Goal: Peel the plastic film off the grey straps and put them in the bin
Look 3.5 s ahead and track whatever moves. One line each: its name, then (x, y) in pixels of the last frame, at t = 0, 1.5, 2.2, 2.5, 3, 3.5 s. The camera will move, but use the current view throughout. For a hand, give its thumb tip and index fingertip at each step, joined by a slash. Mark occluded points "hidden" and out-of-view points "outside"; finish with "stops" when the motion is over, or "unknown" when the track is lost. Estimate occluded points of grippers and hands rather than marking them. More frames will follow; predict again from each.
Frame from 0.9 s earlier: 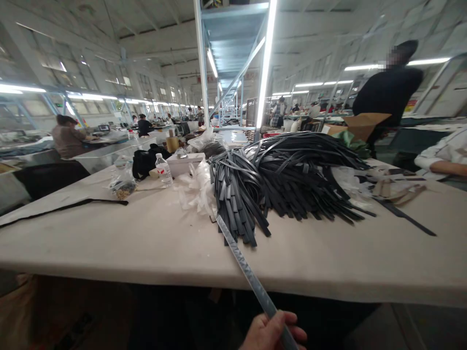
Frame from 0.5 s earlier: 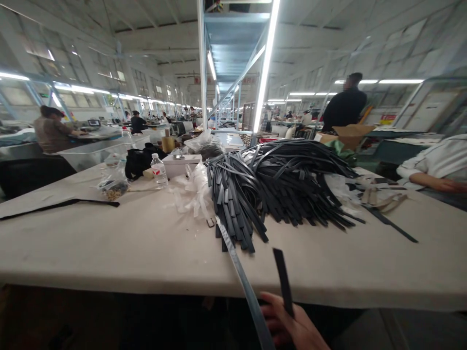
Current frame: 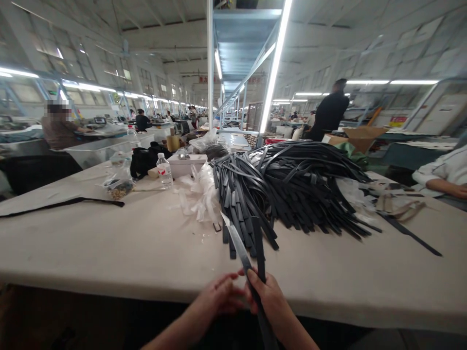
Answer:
grey strap in clear film: (242, 255) (271, 292) (267, 308) (268, 310) (281, 335) outside
dark grey strap: (260, 253) (293, 329) outside outside outside (397, 346)
left hand: (236, 280)/(243, 282) (269, 260)/(268, 260) (274, 286)/(267, 283) (280, 307)/(277, 312) (235, 235)/(232, 235) (269, 271)/(264, 264)
right hand: (246, 267)/(239, 276) (286, 335)/(268, 343) outside outside outside outside/(331, 349)

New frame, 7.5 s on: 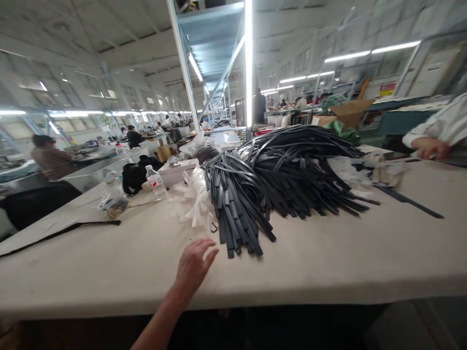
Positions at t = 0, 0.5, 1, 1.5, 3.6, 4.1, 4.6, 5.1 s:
dark grey strap: hidden hidden hidden (242, 299) (229, 341) (158, 327) outside outside
clear plastic film sleeve: hidden (199, 218) (228, 296) (235, 308) (192, 264) outside outside outside
left hand: (217, 252)/(217, 248) (211, 226)/(211, 232) (232, 317)/(232, 332) (248, 328)/(251, 344) (192, 281)/(201, 277) (125, 312)/(121, 311) outside outside

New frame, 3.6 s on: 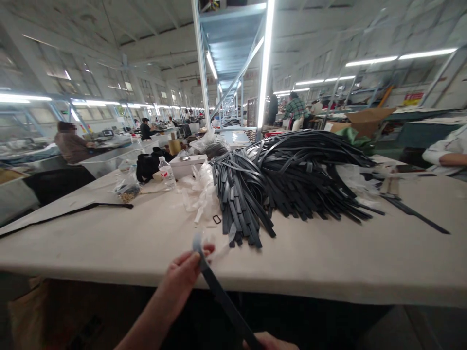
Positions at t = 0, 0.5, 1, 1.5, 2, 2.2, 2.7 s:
dark grey strap: (228, 306) (165, 295) (138, 344) outside (176, 319) (170, 323) (178, 330)
clear plastic film sleeve: (200, 243) outside (82, 339) (131, 318) (136, 319) (145, 314) (149, 309)
left hand: (200, 255)/(207, 255) (138, 278)/(135, 277) (130, 342)/(129, 342) (141, 325)/(144, 320) (153, 325)/(152, 321) (163, 321)/(164, 318) (167, 318)/(169, 316)

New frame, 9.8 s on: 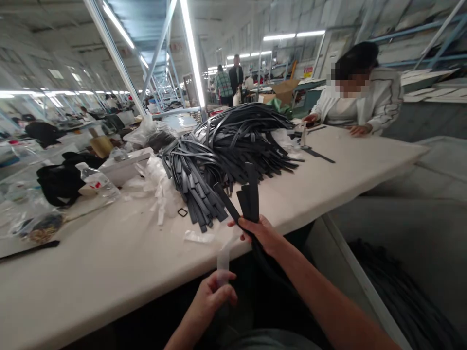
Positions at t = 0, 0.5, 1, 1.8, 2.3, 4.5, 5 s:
bunch of grey straps: (252, 219) (258, 215) (262, 213) (270, 226) (220, 275) (173, 306) (201, 312)
clear plastic film sleeve: (223, 258) (210, 269) (228, 274) outside (66, 301) (105, 296) (118, 280)
left hand: (235, 287)/(236, 281) (200, 285)/(219, 284) (211, 293)/(211, 286) outside/(5, 239) (139, 278)/(136, 281) (161, 304)/(173, 296) (163, 298)/(173, 292)
right hand: (240, 219)/(231, 225) (244, 216)/(239, 220) (247, 215)/(243, 219) (254, 228)/(252, 231) (214, 280)/(223, 293) unknown

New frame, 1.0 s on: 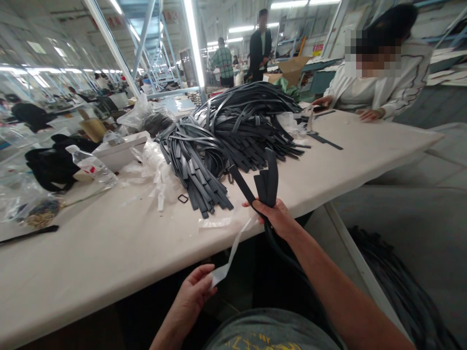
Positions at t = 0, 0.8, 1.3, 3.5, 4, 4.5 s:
bunch of grey straps: (266, 199) (274, 212) (222, 260) (175, 289) (203, 294) (205, 297)
clear plastic film sleeve: (230, 259) outside (64, 286) (106, 280) (118, 265) (128, 261)
left hand: (213, 277)/(213, 269) outside (139, 263)/(137, 266) (163, 287)/(175, 279) (164, 282)/(174, 276) (181, 280)/(189, 277)
right hand: (251, 202)/(246, 205) (257, 215)/(254, 217) (216, 265)/(225, 276) unknown

